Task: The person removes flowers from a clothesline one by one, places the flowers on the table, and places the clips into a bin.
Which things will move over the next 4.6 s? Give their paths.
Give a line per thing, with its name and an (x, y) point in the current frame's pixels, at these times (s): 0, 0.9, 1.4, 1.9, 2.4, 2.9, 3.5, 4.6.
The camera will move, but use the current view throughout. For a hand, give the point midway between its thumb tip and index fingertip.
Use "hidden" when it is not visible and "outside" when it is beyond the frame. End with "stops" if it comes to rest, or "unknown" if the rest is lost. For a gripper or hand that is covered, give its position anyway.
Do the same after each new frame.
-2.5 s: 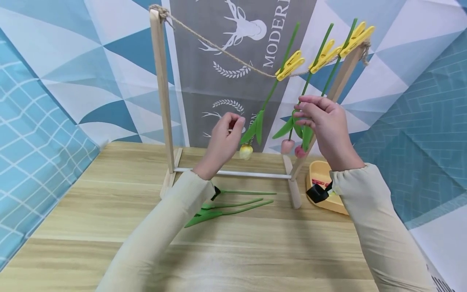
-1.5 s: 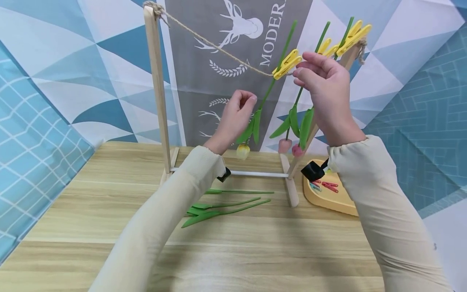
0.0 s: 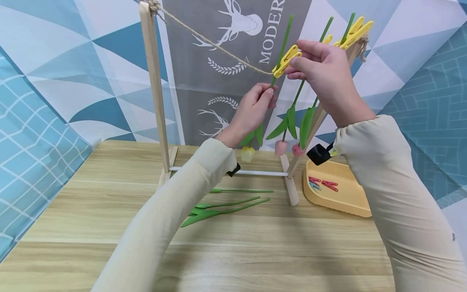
yellow tulip: (264, 107) (264, 108) (263, 107) (255, 106) (245, 132) (237, 158) (223, 186) (217, 213)
yellow clothespin: (287, 62) (288, 64) (288, 64) (300, 54) (311, 73) (328, 103) (336, 129) (341, 163)
left hand: (271, 89) (275, 84) (276, 81) (264, 91) (259, 125) (256, 154) (248, 181) (240, 213)
right hand: (290, 48) (290, 51) (294, 49) (312, 40) (320, 62) (338, 94) (346, 124) (350, 158)

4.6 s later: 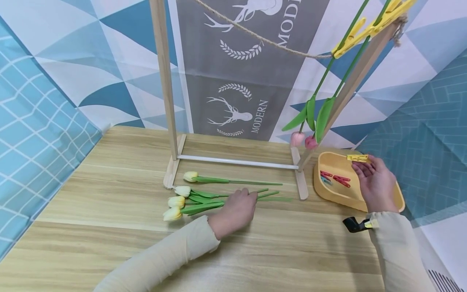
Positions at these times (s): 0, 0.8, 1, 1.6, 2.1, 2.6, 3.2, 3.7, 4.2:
yellow clothespin: (358, 158) (345, 180) (342, 180) (339, 178) (337, 180) (335, 182) (334, 182) (334, 183) (337, 185)
left hand: (248, 206) (249, 210) (248, 210) (245, 212) (244, 213) (244, 213) (243, 213) (240, 212) (238, 207)
right hand: (369, 154) (350, 177) (347, 178) (344, 179) (344, 185) (338, 192) (338, 196) (338, 194) (341, 179)

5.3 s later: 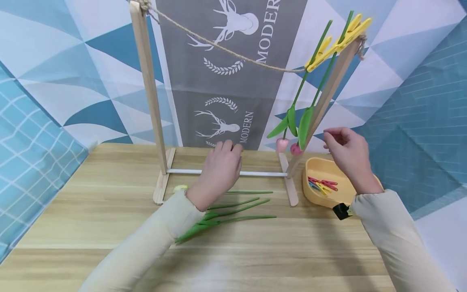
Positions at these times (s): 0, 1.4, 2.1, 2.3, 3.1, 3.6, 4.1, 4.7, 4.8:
pale pink tulip: (293, 105) (293, 105) (296, 105) (294, 107) (281, 111) (256, 113) (227, 142) (213, 181) (211, 186)
yellow clothespin: (320, 55) (320, 55) (318, 55) (319, 54) (328, 51) (345, 45) (353, 86) (348, 139) (346, 146)
left hand: (235, 156) (290, 87) (304, 83) (304, 84) (296, 90) (271, 102) (245, 139) (229, 182) (226, 188)
right hand: (323, 132) (327, 41) (324, 42) (325, 44) (342, 38) (361, 40) (364, 84) (355, 138) (352, 145)

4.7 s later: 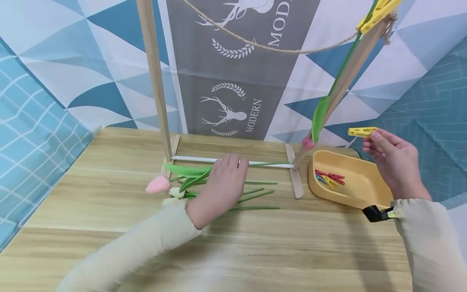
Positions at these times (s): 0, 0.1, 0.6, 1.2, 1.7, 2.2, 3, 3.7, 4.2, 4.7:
pale pink tulip: (217, 170) (215, 175) (204, 205) (201, 222) stops
yellow clothespin: (362, 132) (359, 139) (347, 163) (339, 172) (339, 172) (339, 172) (339, 173) (336, 174) (339, 181) (337, 187)
left hand: (234, 172) (231, 178) (220, 208) (215, 222) (216, 224) (218, 226) stops
right hand: (371, 131) (367, 139) (355, 164) (348, 173) (347, 173) (347, 173) (346, 173) (342, 174) (344, 181) (345, 187)

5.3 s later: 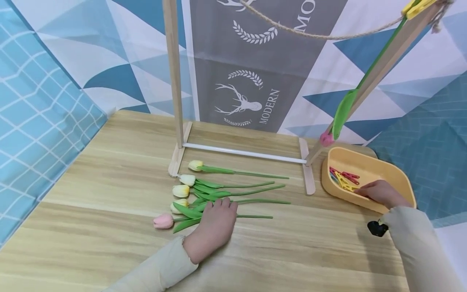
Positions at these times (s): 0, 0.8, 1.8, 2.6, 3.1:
left hand: (227, 216) (231, 196) (304, 103) (364, 57) unknown
right hand: (357, 193) (359, 171) (433, 59) outside unknown

